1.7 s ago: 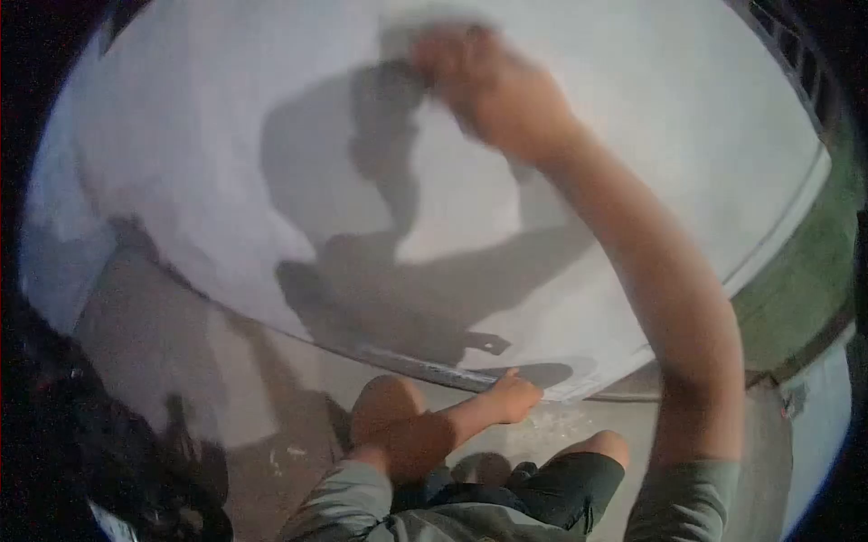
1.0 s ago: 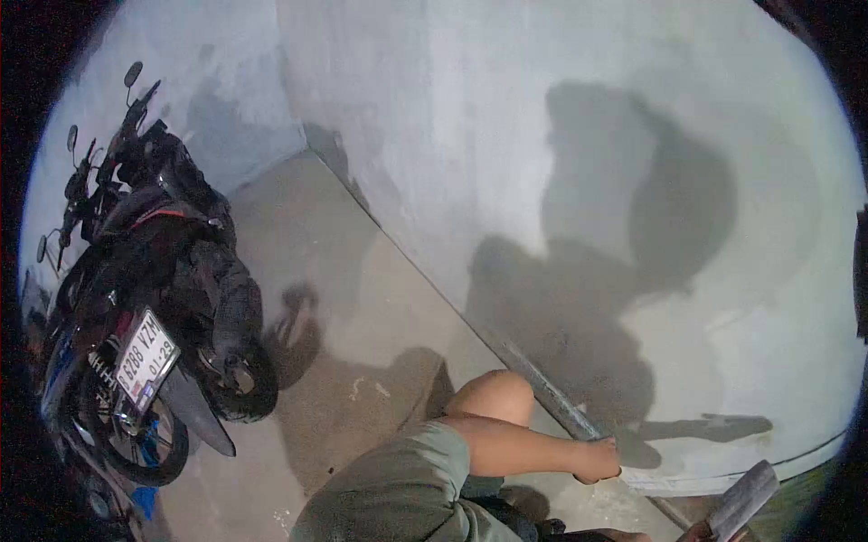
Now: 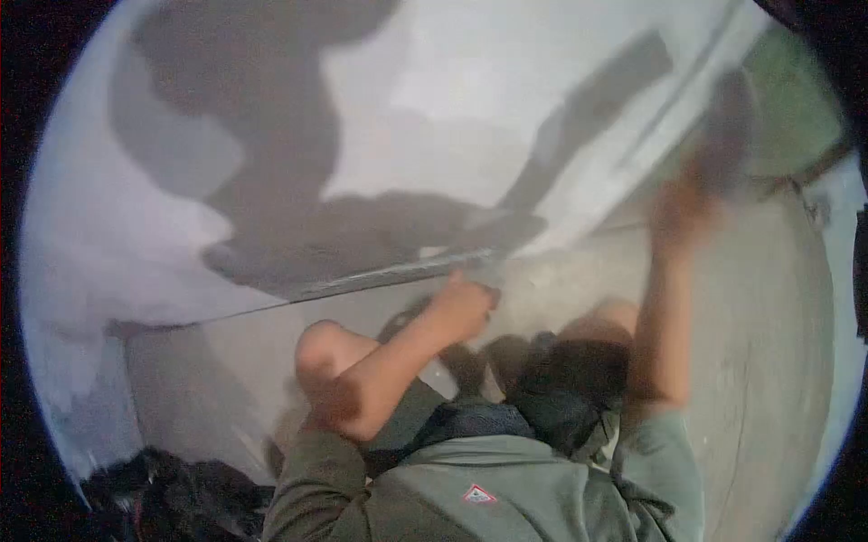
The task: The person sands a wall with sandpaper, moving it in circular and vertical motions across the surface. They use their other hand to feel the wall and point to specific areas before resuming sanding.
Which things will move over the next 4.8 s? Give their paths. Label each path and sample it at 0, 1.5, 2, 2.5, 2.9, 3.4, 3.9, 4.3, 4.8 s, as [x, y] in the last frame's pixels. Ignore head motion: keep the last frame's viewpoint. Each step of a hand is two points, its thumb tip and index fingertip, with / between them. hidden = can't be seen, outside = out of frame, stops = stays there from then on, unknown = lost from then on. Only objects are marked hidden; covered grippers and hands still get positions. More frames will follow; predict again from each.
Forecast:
gray sanding block with handle: [726, 135] [701, 143] [676, 133] [603, 131] [585, 140] [573, 153] [559, 167] [546, 159] [609, 141]
left hand: [481, 315]/[486, 309] [503, 340]/[505, 324] [506, 341]/[504, 333] [509, 355]/[509, 338] [505, 356]/[505, 337] [502, 349]/[503, 326] [497, 342]/[498, 315] [485, 336]/[481, 304] [490, 338]/[486, 305]
right hand: [675, 164]/[687, 142] [747, 173]/[754, 128] [655, 121]/[661, 110] [560, 127]/[602, 93] [566, 101]/[572, 84] [593, 126]/[603, 78] [538, 150]/[563, 110] [521, 142]/[535, 93] [588, 127]/[619, 94]

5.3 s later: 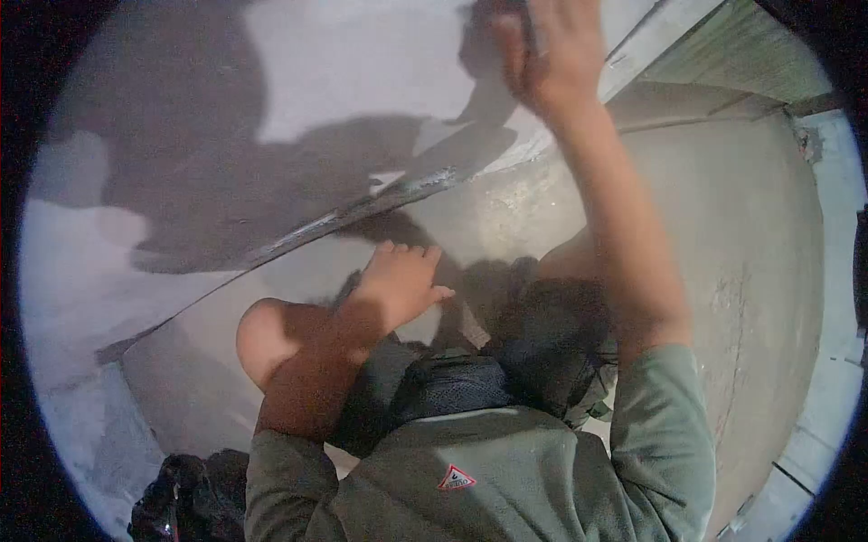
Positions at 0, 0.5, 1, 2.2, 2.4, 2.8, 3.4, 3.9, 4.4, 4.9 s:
gray sanding block with handle: [526, 19] [584, 10] [522, 23] [556, 22] [568, 29] hidden hidden hidden hidden hidden
left hand: [444, 294]/[431, 253] [445, 294]/[433, 250] [442, 299]/[426, 258] [452, 295]/[440, 245] [444, 296]/[428, 250] [448, 293]/[438, 246] [444, 296]/[431, 253] [460, 301]/[449, 258] [450, 295]/[437, 257] [460, 292]/[447, 252]
right hand: [501, 9]/outside [551, 5]/outside [490, 16]/outside [518, 16]/outside outside [542, 12]/outside [504, 3]/outside [547, 18]/outside [483, 14]/outside [544, 33]/[526, 13]

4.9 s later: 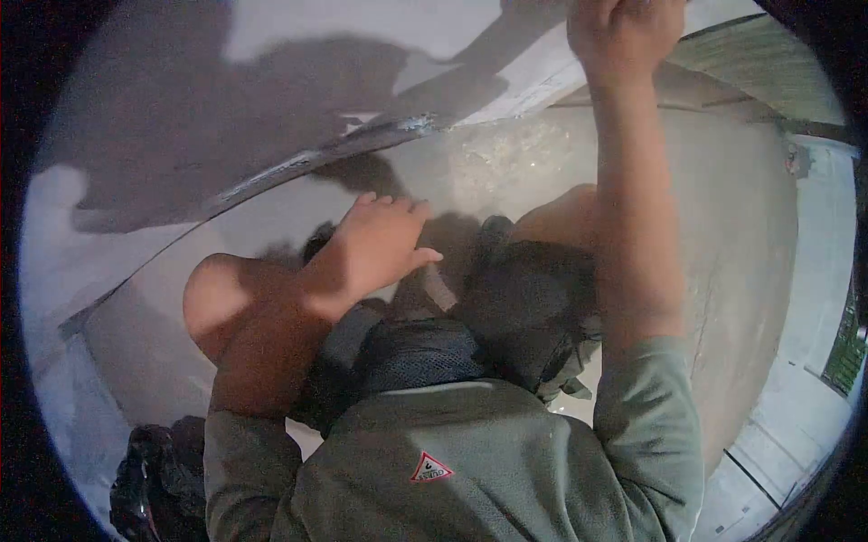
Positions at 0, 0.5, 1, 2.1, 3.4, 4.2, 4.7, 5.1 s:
gray sanding block with handle: hidden outside hidden [591, 3] outside outside hidden hidden
left hand: [434, 256]/[421, 208] [427, 259]/[411, 217] [424, 256]/[413, 207] [420, 260]/[410, 210] [423, 257]/[413, 204] [412, 238]/[399, 186] [408, 232]/[389, 182] [410, 233]/[392, 184]

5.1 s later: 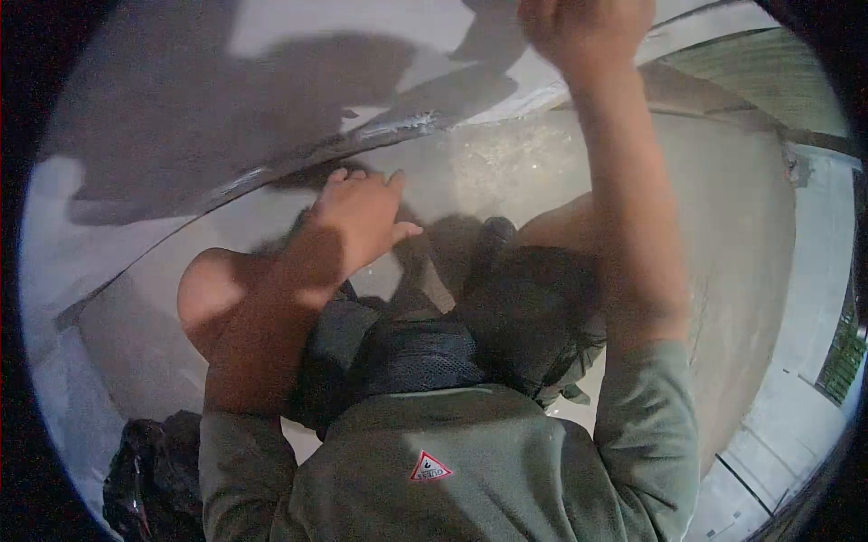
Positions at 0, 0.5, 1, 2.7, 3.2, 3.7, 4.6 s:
gray sanding block with handle: hidden hidden [628, 1] [711, 1] outside outside outside
left hand: [412, 230]/[395, 179] [420, 228]/[404, 178] [417, 224]/[402, 176] [432, 239]/[414, 193] [425, 234]/[411, 189] [434, 245]/[422, 195] [428, 247]/[417, 198]

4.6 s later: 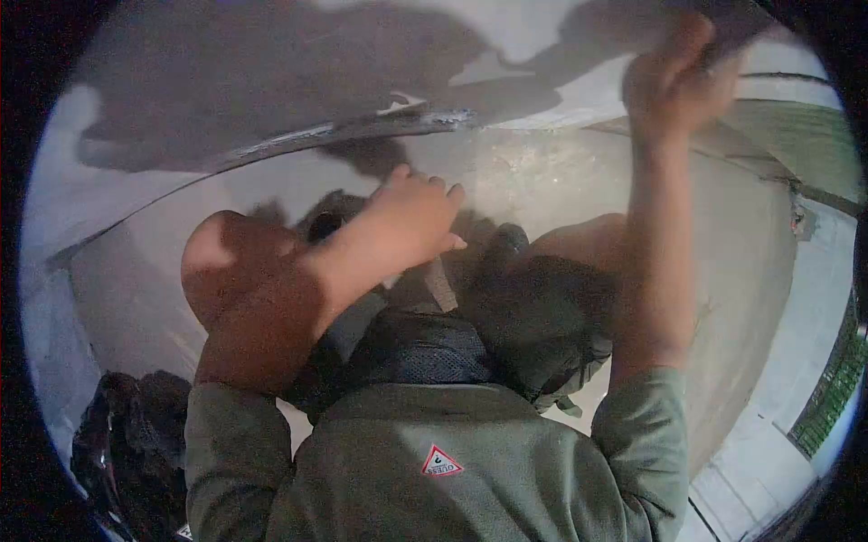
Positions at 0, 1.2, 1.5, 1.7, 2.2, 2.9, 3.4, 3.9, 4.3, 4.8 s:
gray sanding block with handle: [726, 30] [734, 29] [727, 19] [786, 61] [730, 33] [714, 35] [754, 48] [736, 53] [712, 58] [776, 81]
left hand: [454, 247]/[450, 196] [460, 249]/[460, 199] [457, 246]/[453, 200] [468, 255]/[466, 206] [460, 252]/[455, 203] [451, 250]/[448, 199] [451, 247]/[446, 198] [459, 254]/[455, 204] stops
right hand: [695, 21]/[692, 5] [688, 7]/[704, 4] [719, 27]/[712, 3] [754, 45]/[730, 37] outside [678, 8]/outside [688, 27]/[711, 9] [698, 37]/[700, 13] stops

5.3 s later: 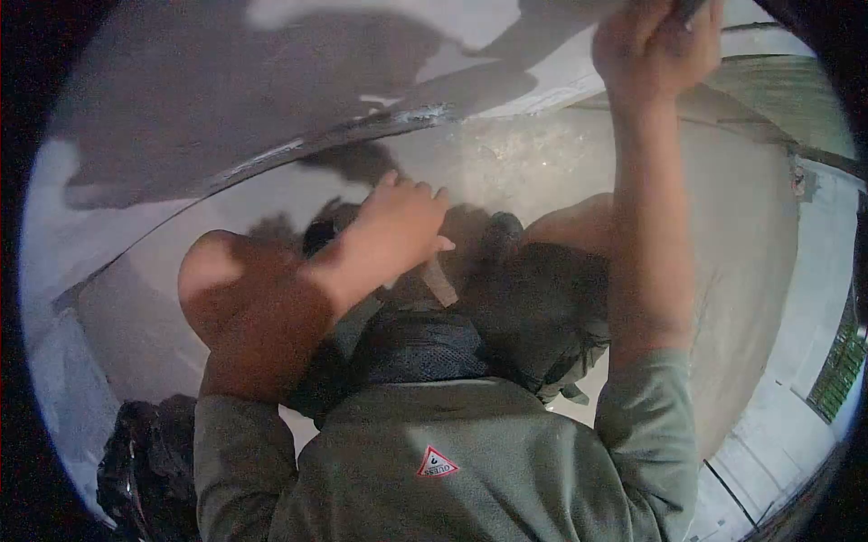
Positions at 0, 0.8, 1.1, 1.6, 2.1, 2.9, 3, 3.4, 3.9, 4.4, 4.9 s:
gray sanding block with handle: [686, 11] [698, 8] [703, 7] [742, 21] [678, 14] [734, 9] [740, 9] hidden hidden hidden hidden
left hand: [445, 246]/[435, 197] [441, 246]/[432, 197] [450, 255]/[444, 201] [445, 246]/[437, 191] [446, 248]/[437, 196] [440, 252]/[428, 200] [446, 252]/[435, 201] [449, 256]/[437, 210] [439, 255]/[416, 208] [438, 255]/[415, 210] [440, 251]/[421, 197]
right hand: [672, 2]/outside outside outside outside outside outside outside unknown

